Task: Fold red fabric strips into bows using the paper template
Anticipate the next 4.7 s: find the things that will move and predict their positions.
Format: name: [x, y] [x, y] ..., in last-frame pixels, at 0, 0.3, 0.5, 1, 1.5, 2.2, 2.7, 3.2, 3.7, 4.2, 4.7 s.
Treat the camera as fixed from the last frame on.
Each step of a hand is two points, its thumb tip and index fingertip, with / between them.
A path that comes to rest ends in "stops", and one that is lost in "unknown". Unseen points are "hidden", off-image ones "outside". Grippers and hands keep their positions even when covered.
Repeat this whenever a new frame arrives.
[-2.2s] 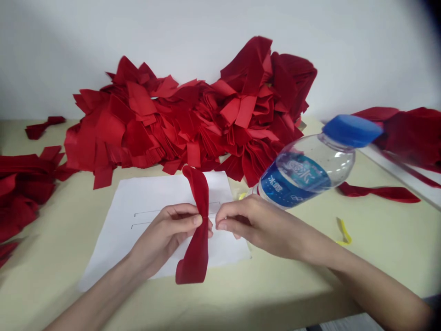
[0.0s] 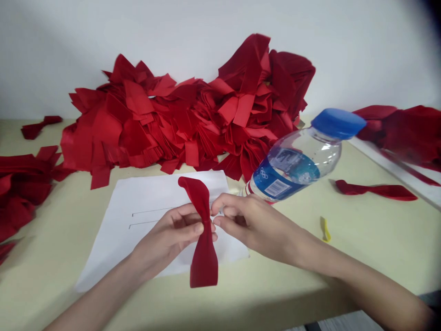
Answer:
red fabric bow: [205, 230] [206, 225] [213, 248] [213, 231] [203, 223] [207, 224] [207, 225] [210, 206] [191, 198] [185, 208] [182, 221]
plastic water bottle with blue cap: [292, 168] [292, 168] [292, 168] [292, 168] [292, 168] [292, 168] [292, 168] [292, 168] [266, 175] [274, 166] [275, 170]
left hand: [207, 224]/[214, 217] [207, 226]/[210, 224] [210, 253]/[209, 243] [211, 239]/[204, 236] [205, 214]/[209, 216] [208, 222]/[208, 225] [211, 225]/[216, 225] [204, 211]/[206, 226] [193, 191]/[193, 202] [187, 195]/[190, 208] [186, 206]/[186, 223]
right hand: [219, 219]/[218, 223] [218, 222]/[216, 233] [222, 242]/[221, 255] [219, 237]/[221, 249] [221, 219]/[212, 229] [218, 222]/[222, 238] [218, 223]/[223, 238] [223, 222]/[220, 240] [219, 255]/[205, 273] [260, 236]/[245, 230] [246, 200]/[249, 186]

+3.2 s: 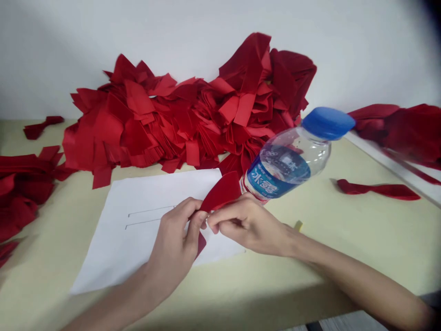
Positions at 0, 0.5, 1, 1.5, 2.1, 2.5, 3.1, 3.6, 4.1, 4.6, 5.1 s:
red fabric bow: [211, 206] [192, 197] [186, 207] [183, 221] [178, 227] [176, 230] [190, 251] [206, 224] [203, 215] [202, 198] [200, 196]
plastic water bottle with blue cap: [284, 165] [267, 174] [276, 166] [277, 169] [355, 170] stops
left hand: [205, 211]/[207, 225] [194, 191]/[194, 201] [188, 194]/[191, 208] [187, 205]/[187, 222] [179, 205]/[182, 221] [184, 210]/[184, 227] [203, 247]/[196, 266] [196, 239]/[190, 246] [180, 226]/[179, 228] [165, 201]/[167, 193] [162, 200]/[163, 192]
right hand: [223, 222]/[221, 240] [220, 255]/[206, 272] [261, 235]/[246, 230] [247, 200]/[250, 185] unknown

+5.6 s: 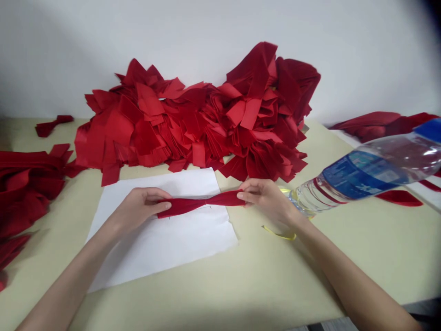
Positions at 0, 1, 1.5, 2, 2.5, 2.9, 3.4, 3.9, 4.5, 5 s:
red fabric bow: [205, 201] [206, 200] [207, 220] [208, 227] [213, 232] [212, 230] [212, 229] [210, 228] [212, 232] [210, 233]
left hand: [173, 203]/[172, 200] [189, 207]/[190, 189] [209, 232]/[213, 233] [209, 231]/[214, 226] [215, 238]/[220, 236] [215, 237]/[213, 239] [215, 233]/[217, 237] [210, 224]/[218, 236] [218, 234]/[217, 239] [216, 233]/[210, 240]
right hand: [237, 193]/[240, 194] [236, 195]/[233, 194] [240, 188]/[237, 184] [220, 223]/[219, 226] [221, 222]/[218, 230] [216, 231]/[216, 232] [218, 229]/[216, 233] [221, 221]/[222, 228] [219, 227]/[218, 233] [221, 232]/[221, 239]

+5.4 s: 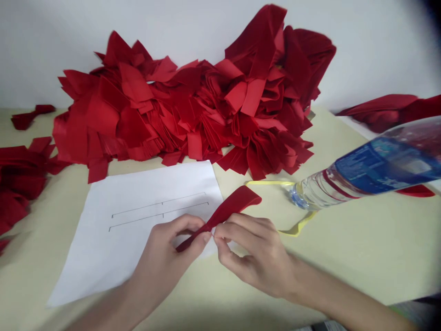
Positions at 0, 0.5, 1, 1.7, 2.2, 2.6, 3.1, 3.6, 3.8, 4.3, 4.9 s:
red fabric bow: [212, 222] [214, 262] [201, 218] [203, 256] [183, 215] [170, 211] [185, 220] [188, 224] [196, 230] [198, 228] [204, 214]
white paper template: [149, 223] [149, 223] [148, 224] [153, 238] [154, 252] stops
left hand: [205, 233]/[206, 235] [199, 257]/[204, 272] [186, 227]/[191, 228] [188, 252]/[194, 264] [173, 219]/[177, 223] [163, 217]/[162, 219] [187, 219]/[187, 227] [193, 220]/[196, 229] [198, 228]/[200, 239] [200, 224]/[202, 234] [198, 226]/[201, 225]
right hand: [223, 237]/[220, 244] [231, 240]/[228, 250] [226, 258]/[222, 265] [249, 215]/[251, 222] [264, 212]/[265, 216] [258, 186]/[260, 191] [253, 198]/[234, 174] [230, 208]/[218, 199] [200, 239]/[195, 231] [209, 227]/[212, 238] [203, 232]/[201, 242]

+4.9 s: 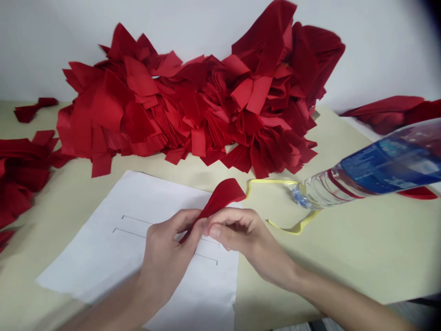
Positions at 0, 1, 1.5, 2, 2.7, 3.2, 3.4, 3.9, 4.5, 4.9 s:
red fabric bow: [209, 210] [213, 208] [211, 213] [212, 215] [208, 218] [199, 210] [214, 223] [212, 240] [211, 237] [209, 230]
white paper template: [157, 246] [157, 246] [157, 246] [157, 246] [157, 246] [157, 246] [157, 246] [157, 246] [153, 239] [152, 238]
left hand: [203, 222]/[205, 221] [199, 229]/[205, 214] [203, 226]/[209, 220] [206, 228]/[208, 225] [208, 217]/[210, 219] [199, 208]/[205, 213] [208, 223]/[210, 224] [209, 246]/[208, 245] [207, 237]/[185, 222] [199, 236]/[184, 230]
right hand: [209, 227]/[207, 237] [207, 222]/[212, 238] [209, 218]/[218, 235] [209, 220]/[219, 240] [212, 220]/[218, 237] [217, 217]/[216, 221] [219, 230]/[221, 231] [220, 238]/[220, 246] [218, 239]/[215, 248] [216, 249]/[211, 254]

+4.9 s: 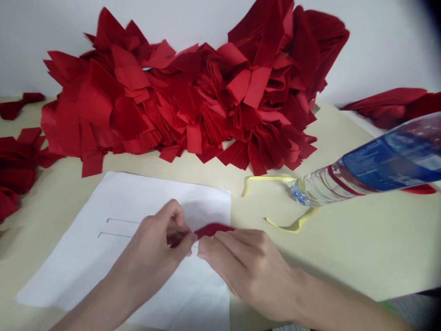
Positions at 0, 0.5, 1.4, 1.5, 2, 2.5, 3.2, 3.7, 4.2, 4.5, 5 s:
red fabric bow: [205, 232] [209, 289] [201, 233] [201, 219] [211, 310] [209, 231] [207, 226] [207, 222] [205, 212] [204, 205] [202, 231]
white paper template: [144, 243] [144, 243] [144, 243] [139, 237] stops
left hand: [194, 238]/[178, 233] [204, 286]/[185, 250] [193, 238]/[186, 234] [191, 220]/[174, 219] [194, 294]/[194, 270] [202, 227]/[173, 224] [195, 231]/[194, 228] [199, 235]/[193, 208] [178, 210]/[179, 203] [170, 206]/[174, 197] [192, 231]/[190, 235]
right hand: [212, 252]/[207, 256] [213, 251]/[210, 259] [212, 248]/[211, 251] [210, 243]/[209, 245] [210, 264]/[206, 268] [219, 233]/[210, 239] [221, 230]/[218, 215] [222, 222]/[216, 220] [233, 206]/[226, 200] [238, 197]/[234, 192] [221, 227]/[218, 222]

